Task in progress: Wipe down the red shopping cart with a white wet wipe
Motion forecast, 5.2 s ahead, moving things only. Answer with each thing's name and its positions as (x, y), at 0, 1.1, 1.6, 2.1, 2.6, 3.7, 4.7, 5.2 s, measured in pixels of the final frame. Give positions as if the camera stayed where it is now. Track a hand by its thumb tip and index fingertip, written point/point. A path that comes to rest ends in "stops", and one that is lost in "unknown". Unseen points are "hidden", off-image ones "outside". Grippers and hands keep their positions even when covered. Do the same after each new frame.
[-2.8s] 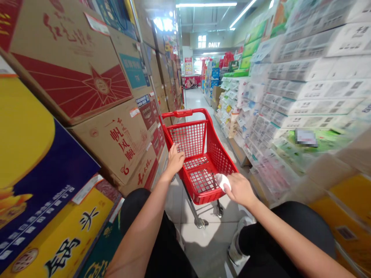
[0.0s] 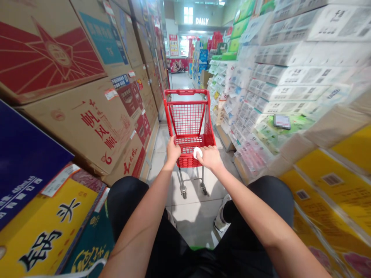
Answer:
red shopping cart: (189, 136) (189, 133) (190, 131) (188, 126) (187, 126) (182, 125) (199, 124) (195, 122)
white wet wipe: (198, 153) (185, 153) (193, 147) (184, 145) (192, 143) (181, 143) (203, 143) (190, 142)
left hand: (177, 145)/(176, 134) (175, 143)/(174, 133) (176, 140)/(175, 131) (174, 138)/(173, 129) (174, 138)/(174, 129) (172, 137)/(173, 130) (186, 134)/(187, 126) (182, 135)/(184, 127)
right hand: (196, 153)/(201, 153) (186, 155)/(191, 152) (192, 148)/(197, 146) (185, 147)/(189, 145) (190, 142)/(195, 144) (180, 142)/(187, 143) (201, 145)/(206, 143) (190, 145)/(194, 142)

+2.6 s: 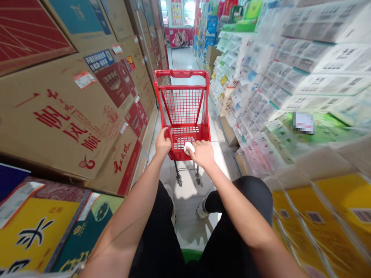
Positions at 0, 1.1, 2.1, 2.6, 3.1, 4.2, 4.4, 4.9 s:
red shopping cart: (184, 125) (179, 123) (199, 122) (196, 120) (190, 119) (189, 121) stops
white wet wipe: (189, 148) (177, 145) (203, 147) (188, 144) (189, 144) (202, 145) (197, 145) (199, 144)
left hand: (169, 138)/(169, 127) (166, 137)/(168, 128) (183, 134)/(185, 123) (179, 134)/(181, 124) (177, 133)/(179, 125) (173, 135)/(174, 123) (182, 135)/(182, 124) (190, 139)/(189, 139)
right hand: (186, 147)/(193, 147) (175, 146)/(184, 145) (201, 150)/(207, 146) (187, 148)/(192, 144) (187, 147)/(193, 142) (201, 150)/(202, 143) (196, 149)/(199, 142) (196, 150)/(202, 140)

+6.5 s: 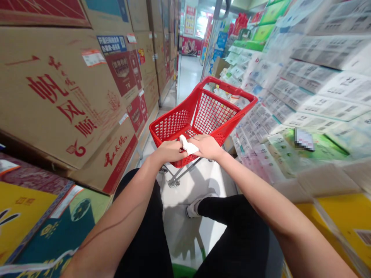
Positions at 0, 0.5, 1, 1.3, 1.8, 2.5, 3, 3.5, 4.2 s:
red shopping cart: (197, 124) (206, 122) (211, 123) (212, 121) (210, 118) (205, 117) stops
white wet wipe: (188, 145) (193, 140) (189, 134) (185, 131) (211, 125) (210, 121) (189, 127) (194, 125) (200, 122)
left hand: (186, 153)/(182, 152) (189, 148)/(187, 148) (188, 141)/(184, 141) (184, 137)/(180, 137) (183, 135)/(180, 137) (180, 126)/(179, 132) stops
right hand: (187, 153)/(190, 146) (191, 147)/(193, 138) (190, 139)/(192, 133) (187, 136)/(187, 128) (211, 128)/(215, 125) (211, 124)/(214, 122) (189, 130)/(192, 128) (193, 125)/(199, 126) (200, 123)/(204, 125)

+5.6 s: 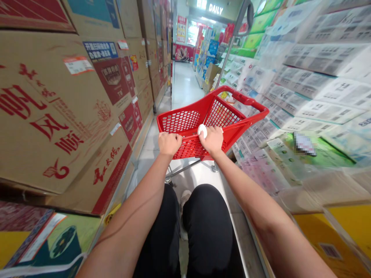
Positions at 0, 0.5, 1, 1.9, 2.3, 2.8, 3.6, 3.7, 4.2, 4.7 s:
white wet wipe: (202, 130) (211, 128) (183, 134) (174, 135) (222, 123) (174, 135) (194, 133) (185, 134) (212, 127) (209, 127)
left hand: (177, 135)/(176, 139) (170, 135)/(169, 140) (170, 135)/(170, 140) (168, 136)/(169, 142) (168, 134)/(167, 142) (168, 134)/(168, 140) (170, 134)/(169, 139) (170, 134)/(169, 139) (166, 134)/(165, 138) (178, 133)/(175, 138)
right hand: (201, 131)/(204, 133) (211, 131)/(214, 131) (183, 136)/(187, 136) (171, 140)/(176, 140) (221, 126)/(225, 126) (172, 138)/(178, 138) (194, 137)/(197, 133) (185, 139)/(188, 136) (212, 131)/(217, 128) (207, 131)/(213, 129)

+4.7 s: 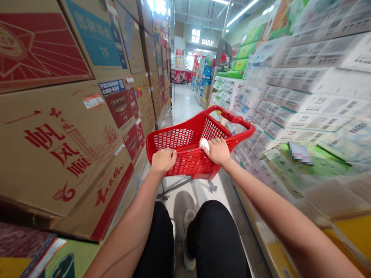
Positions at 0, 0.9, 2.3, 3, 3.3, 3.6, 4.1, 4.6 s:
red shopping cart: (192, 144) (183, 147) (180, 148) (181, 148) (182, 148) (182, 148) (184, 147) (186, 146)
white wet wipe: (204, 144) (222, 133) (223, 138) (225, 137) (214, 140) (210, 140) (209, 142) (218, 142)
left hand: (175, 151)/(173, 156) (180, 151)/(177, 156) (171, 149)/(170, 153) (171, 148)/(171, 151) (173, 148)/(172, 151) (172, 146)/(170, 147) (195, 152)/(191, 144) (194, 147)/(188, 146)
right hand: (202, 147)/(208, 145) (224, 138)/(226, 132) (225, 137)/(228, 137) (229, 136)/(230, 136) (216, 141)/(216, 137) (212, 141)/(214, 138) (210, 143)/(213, 140) (221, 141)/(226, 141)

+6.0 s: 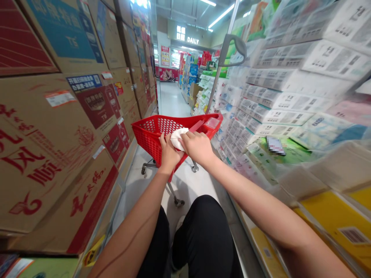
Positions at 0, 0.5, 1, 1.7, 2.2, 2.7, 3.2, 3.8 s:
red shopping cart: (174, 141) (175, 141) (177, 140) (181, 139) (184, 139) (187, 141) stops
white wet wipe: (179, 138) (200, 119) (189, 136) (198, 127) (203, 127) (211, 130) (189, 129) (187, 130)
left hand: (183, 147)/(177, 135) (170, 147)/(163, 132) unknown
right hand: (181, 141)/(185, 140) (210, 122)/(207, 121) (194, 141)/(192, 135) (200, 128)/(200, 127) (205, 130)/(207, 123) (211, 129)/(213, 129) (186, 137)/(186, 125) (187, 140)/(186, 127)

